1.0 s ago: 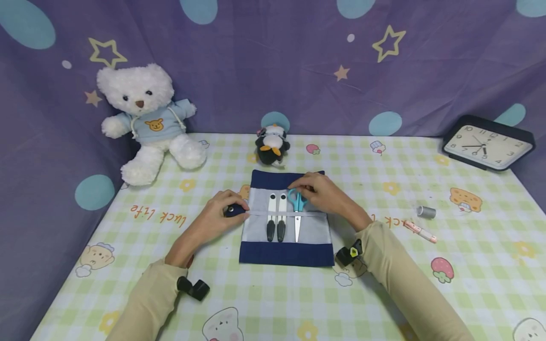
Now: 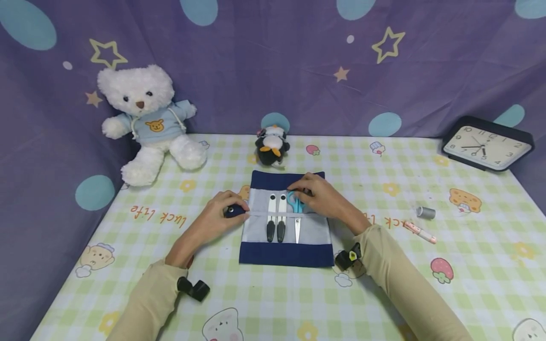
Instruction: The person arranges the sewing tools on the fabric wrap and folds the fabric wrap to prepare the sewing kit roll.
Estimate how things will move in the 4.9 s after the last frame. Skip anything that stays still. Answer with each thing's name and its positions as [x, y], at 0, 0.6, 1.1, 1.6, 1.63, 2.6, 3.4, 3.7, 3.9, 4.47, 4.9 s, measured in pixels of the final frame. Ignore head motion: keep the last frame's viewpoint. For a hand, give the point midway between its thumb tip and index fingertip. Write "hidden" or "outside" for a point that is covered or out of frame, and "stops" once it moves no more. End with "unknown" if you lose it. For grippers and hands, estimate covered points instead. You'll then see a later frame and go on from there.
gray thread spool: [426, 213] [426, 213] [426, 213] [426, 213] [426, 213] [426, 213] [425, 212] [425, 211] [425, 211] [417, 209] [410, 206]
left hand: [243, 214] [243, 214] [243, 213] [243, 211] [243, 211] [295, 214] [304, 218] stops
right hand: [285, 193] [292, 190] [319, 184] [385, 183] [389, 184] [427, 207] [427, 212] [428, 211] [428, 210] [419, 207] [411, 204]

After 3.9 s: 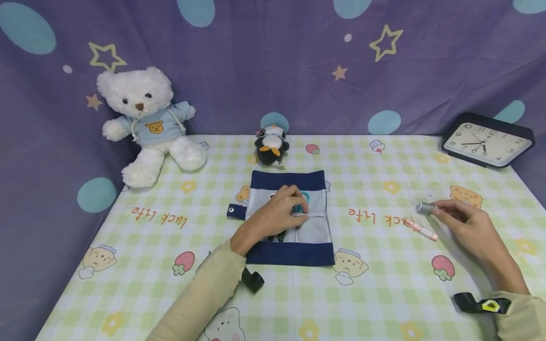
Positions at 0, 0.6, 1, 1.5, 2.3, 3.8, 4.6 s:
gray thread spool: [425, 208] [417, 207] [410, 204] [382, 194] [330, 195] [313, 204] [313, 209]
right hand: [429, 208] [419, 205] [411, 201] [380, 192] [329, 192] [309, 201] [308, 206]

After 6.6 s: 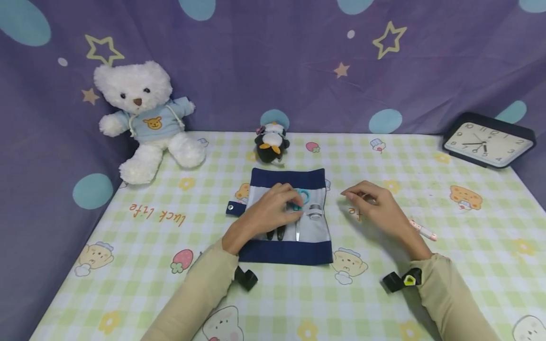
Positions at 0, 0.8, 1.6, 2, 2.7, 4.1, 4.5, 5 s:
pink and white needle tube: [421, 229] [421, 229] [421, 229] [421, 229] [422, 227] [393, 206] [374, 199] [349, 190]
left hand: [296, 212] [262, 203] [241, 205] [240, 208] [242, 212] stops
right hand: [339, 195] [403, 204] [424, 226] [426, 233] [427, 228] [399, 205] [380, 196] [354, 186]

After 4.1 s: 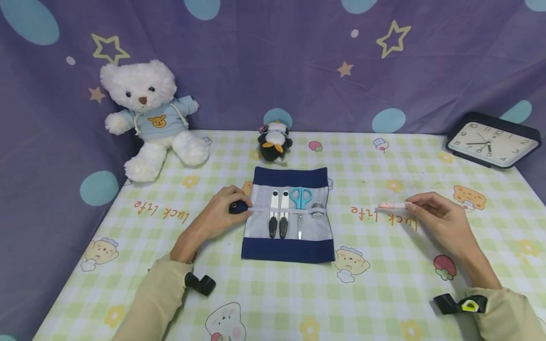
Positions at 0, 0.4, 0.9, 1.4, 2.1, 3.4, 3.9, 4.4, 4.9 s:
pink and white needle tube: [395, 206] [377, 198] [352, 188] [326, 189] [291, 187] [264, 195] [265, 195] [265, 194] [261, 195]
right hand: [402, 204] [383, 196] [356, 185] [329, 185] [293, 182] [262, 185] [262, 186] [259, 183] [256, 184]

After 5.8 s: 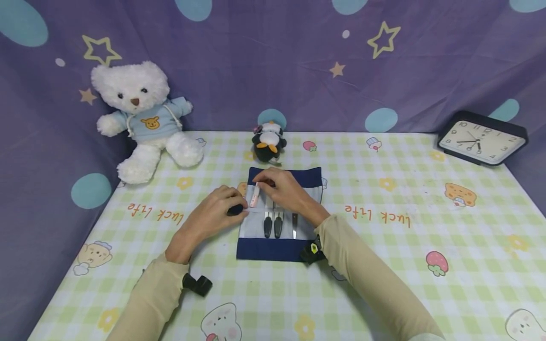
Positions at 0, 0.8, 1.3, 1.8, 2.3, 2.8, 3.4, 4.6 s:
pink and white needle tube: [255, 195] [254, 194] [253, 196] [253, 198] [252, 201] [250, 204] stops
left hand: [241, 211] [241, 211] [241, 210] [241, 211] [240, 211] [240, 210] [240, 210] [223, 206]
right hand: [249, 184] [249, 184] [247, 187] [246, 188] [245, 189] [243, 194] [242, 197] [302, 165]

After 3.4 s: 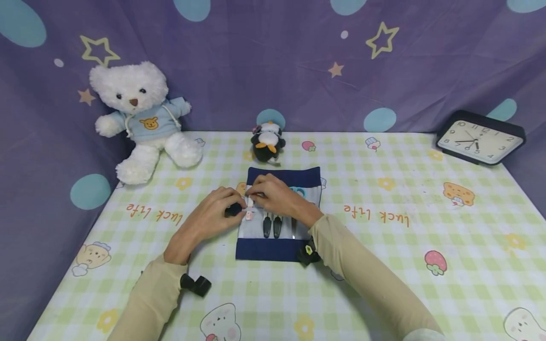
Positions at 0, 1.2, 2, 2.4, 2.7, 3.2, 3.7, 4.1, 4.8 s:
blue-handled scissors: [294, 208] [294, 208] [294, 208] [294, 208] [297, 212] [306, 218] [306, 216] [304, 218] [303, 219]
gray thread spool: hidden [310, 209] [310, 209] [310, 209] [313, 216] [316, 231] [308, 232] [299, 234] [297, 234]
pink and white needle tube: [249, 207] [250, 208] [250, 208] [250, 208] [253, 207] [268, 195] [287, 181] [294, 181] [296, 180]
navy and gray fabric wrap: [282, 213] [282, 214] [283, 214] [282, 214] [284, 218] [291, 219] [296, 208] stops
left hand: [239, 211] [222, 206] [232, 255] [232, 258] [229, 255] [227, 227] [238, 191] [246, 179] [255, 186]
right hand: [242, 197] [301, 165] [309, 167] [310, 168] [318, 176] [341, 198] [345, 222] [338, 239] [335, 244]

